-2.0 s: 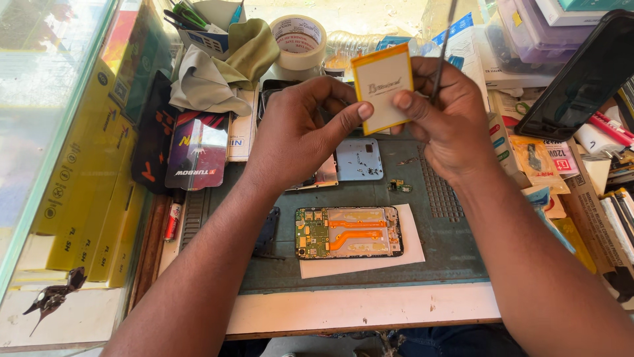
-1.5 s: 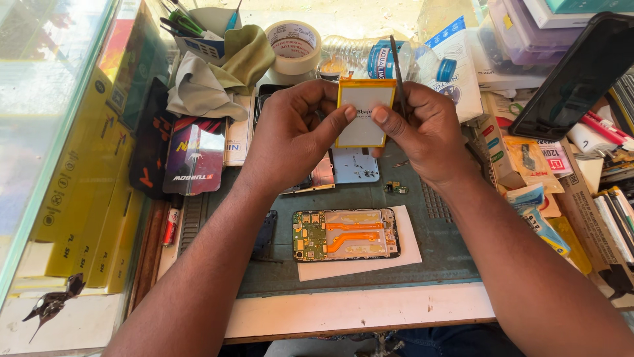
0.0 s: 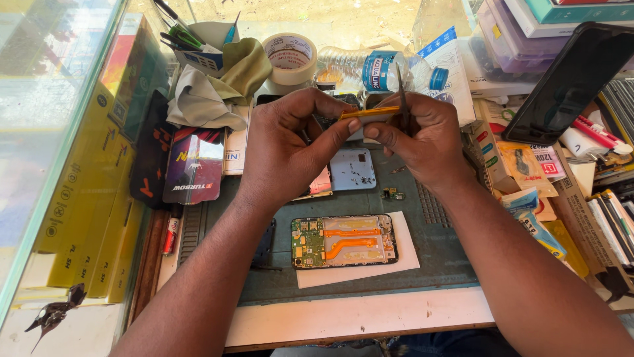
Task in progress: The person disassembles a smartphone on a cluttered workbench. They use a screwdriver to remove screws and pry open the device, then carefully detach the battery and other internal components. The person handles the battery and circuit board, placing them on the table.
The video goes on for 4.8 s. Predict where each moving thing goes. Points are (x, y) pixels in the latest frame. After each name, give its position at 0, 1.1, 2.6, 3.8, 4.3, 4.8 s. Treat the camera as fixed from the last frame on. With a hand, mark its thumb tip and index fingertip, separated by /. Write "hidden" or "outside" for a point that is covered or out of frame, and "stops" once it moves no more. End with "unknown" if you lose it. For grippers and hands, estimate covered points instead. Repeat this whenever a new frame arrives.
yellow-edged phone battery: (371, 117) (348, 153) (343, 149) (343, 154) (345, 150) (349, 152)
thin metal pry tool: (403, 107) (382, 114) (376, 130) (372, 132) (369, 124) (379, 122)
left hand: (351, 126)/(342, 120) (346, 137)/(334, 136) (339, 126)/(330, 124) (341, 135)/(329, 131) (340, 130)/(330, 131) (346, 134)/(337, 132)
right hand: (371, 131)/(375, 114) (363, 134)/(361, 125) (369, 139)/(352, 132) (362, 143)/(352, 142) (372, 137)/(360, 143) (372, 146)/(363, 146)

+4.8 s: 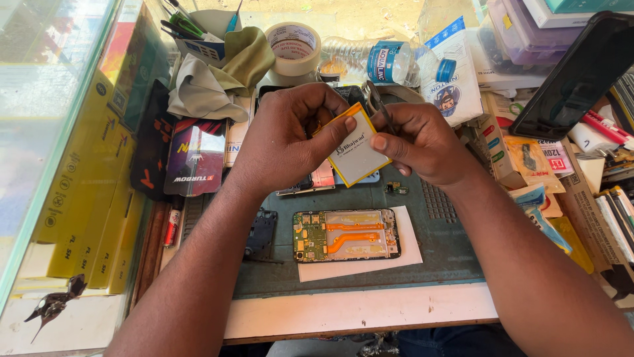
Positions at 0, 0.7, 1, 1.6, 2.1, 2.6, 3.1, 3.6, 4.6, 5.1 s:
yellow-edged phone battery: (353, 146) (357, 149) (360, 129) (359, 141) (358, 140) (360, 128) (369, 123) (371, 125) (358, 116) (359, 119)
thin metal pry tool: (384, 115) (382, 111) (403, 101) (451, 84) (460, 89) (468, 102) (417, 131) (416, 133) (397, 127) (394, 128)
left hand: (351, 126)/(341, 124) (360, 135)/(347, 127) (358, 133)/(344, 129) (358, 130)/(348, 133) (358, 126)/(349, 107) (357, 125)/(349, 108) (344, 128)/(350, 111) (346, 125)/(348, 108) (341, 121)/(338, 65) (336, 120)/(333, 62)
right hand: (377, 139)/(368, 139) (377, 135)/(369, 142) (384, 119)/(378, 125) (486, 60)/(436, 99) (454, 74)/(419, 88) (439, 76)/(402, 84) (372, 130)/(378, 116) (371, 131)/(381, 121) (359, 152)/(365, 117) (350, 161)/(360, 91)

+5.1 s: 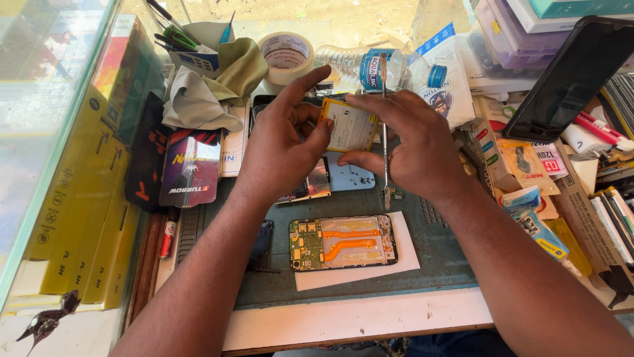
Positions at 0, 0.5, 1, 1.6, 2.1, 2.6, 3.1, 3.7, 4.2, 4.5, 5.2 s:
yellow-edged phone battery: (350, 126) (345, 129) (340, 124) (327, 120) (325, 123) (327, 124) (328, 125) (324, 122) (326, 116) (326, 115) (341, 111)
thin metal pry tool: (384, 134) (379, 137) (383, 147) (369, 155) (357, 158) (359, 157) (358, 160) (360, 158) (365, 149) (363, 146) (379, 149)
left hand: (328, 127)/(323, 70) (345, 126)/(341, 142) (341, 123)/(326, 134) (330, 110)/(317, 105) (315, 99)/(316, 104) (309, 95)/(320, 108) (312, 97)/(311, 109) (313, 96)/(323, 107) (290, 85)/(314, 98) (294, 98)/(316, 87) (309, 95)/(324, 88)
right hand: (342, 168)/(349, 98) (338, 160)/(349, 96) (344, 143)/(350, 124) (336, 163)/(338, 113) (335, 159)/(341, 112) (335, 160)/(339, 112) (333, 164)/(338, 116) (332, 162)/(341, 113) (339, 154)/(348, 98) (340, 155)/(347, 98) (351, 128)/(350, 118)

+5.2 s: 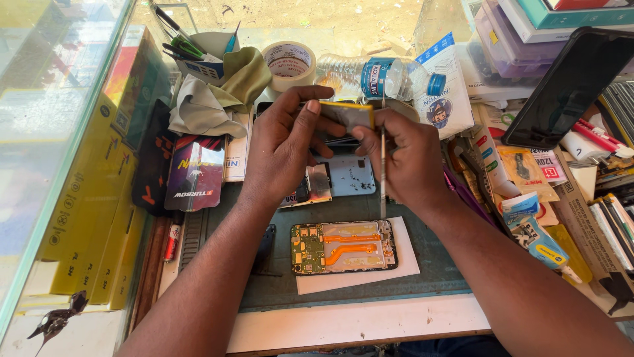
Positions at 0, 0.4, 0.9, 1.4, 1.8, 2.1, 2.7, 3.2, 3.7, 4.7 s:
thin metal pry tool: (382, 154) (403, 143) (398, 145) (389, 137) (389, 138) (387, 143) (375, 142) (371, 146) stops
left hand: (315, 101)/(329, 94) (323, 105)/(315, 100) (321, 102)/(312, 101) (324, 106)/(322, 91) (319, 103)/(316, 81) (320, 103)/(320, 85) (326, 111)/(324, 92) (335, 121)/(333, 113) (335, 118)/(332, 112) (345, 132)/(334, 132)
right hand: (355, 133)/(354, 123) (369, 120)/(356, 124) (366, 123)/(355, 127) (360, 138)/(359, 114) (345, 153)/(361, 97) (345, 153)/(362, 95) (336, 164)/(361, 88) (333, 168)/(357, 92) (333, 170)/(354, 96) (339, 168)/(350, 101)

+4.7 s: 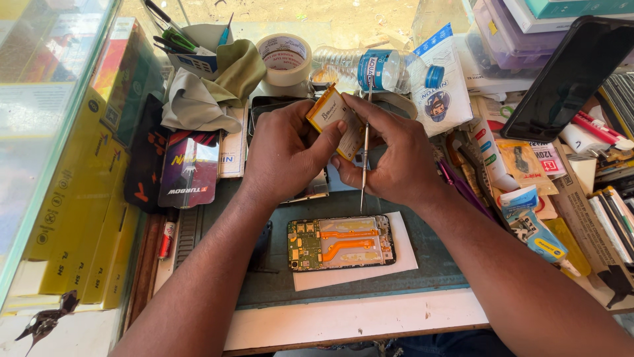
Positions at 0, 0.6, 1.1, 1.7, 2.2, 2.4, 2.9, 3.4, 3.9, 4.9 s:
yellow-edged phone battery: (338, 123) (338, 129) (345, 123) (335, 133) (334, 138) (331, 141) (332, 139) (334, 132) (339, 132) (350, 231)
thin metal pry tool: (367, 145) (369, 149) (376, 152) (367, 153) (369, 160) (366, 159) (366, 151) (364, 143) (367, 141) (369, 233)
left hand: (340, 128)/(329, 128) (351, 144)/(332, 145) (344, 153)/(311, 143) (339, 162)/(303, 143) (339, 170)/(303, 145) (336, 170)/(306, 142) (330, 153)/(317, 149) (330, 141)/(332, 139) (335, 146)/(335, 140) (316, 113)/(296, 124)
right hand: (334, 164)/(344, 95) (342, 169)/(345, 102) (346, 161)/(355, 100) (338, 173)/(340, 111) (339, 179)/(336, 113) (338, 181)/(334, 116) (344, 182)/(334, 109) (333, 174)/(339, 98) (336, 165)/(341, 97) (357, 260)/(348, 218)

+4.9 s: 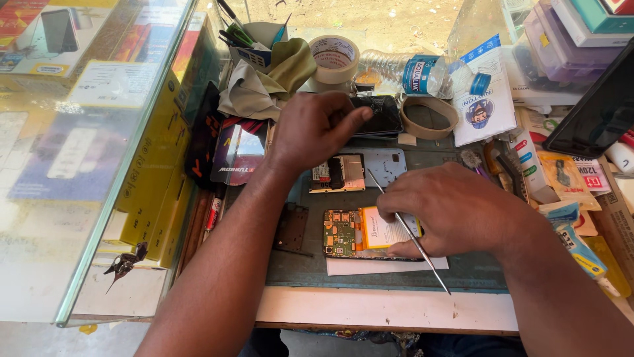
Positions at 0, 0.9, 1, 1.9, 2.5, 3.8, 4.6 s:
thin metal pry tool: (408, 231) (402, 240) (403, 238) (469, 174) (463, 167) (455, 192) (455, 192)
left hand: (367, 114)/(345, 123) (377, 132)/(355, 137) (377, 133)/(355, 138) (378, 135)/(361, 137) (381, 141)/(373, 137) (386, 134)/(375, 134) (377, 131)/(383, 125)
right hand: (394, 255)/(389, 216) (387, 257)/(389, 224) (388, 253)/(388, 221) (424, 175)/(412, 161) (443, 167)/(460, 180) (430, 149)/(449, 150) (460, 100)/(464, 96)

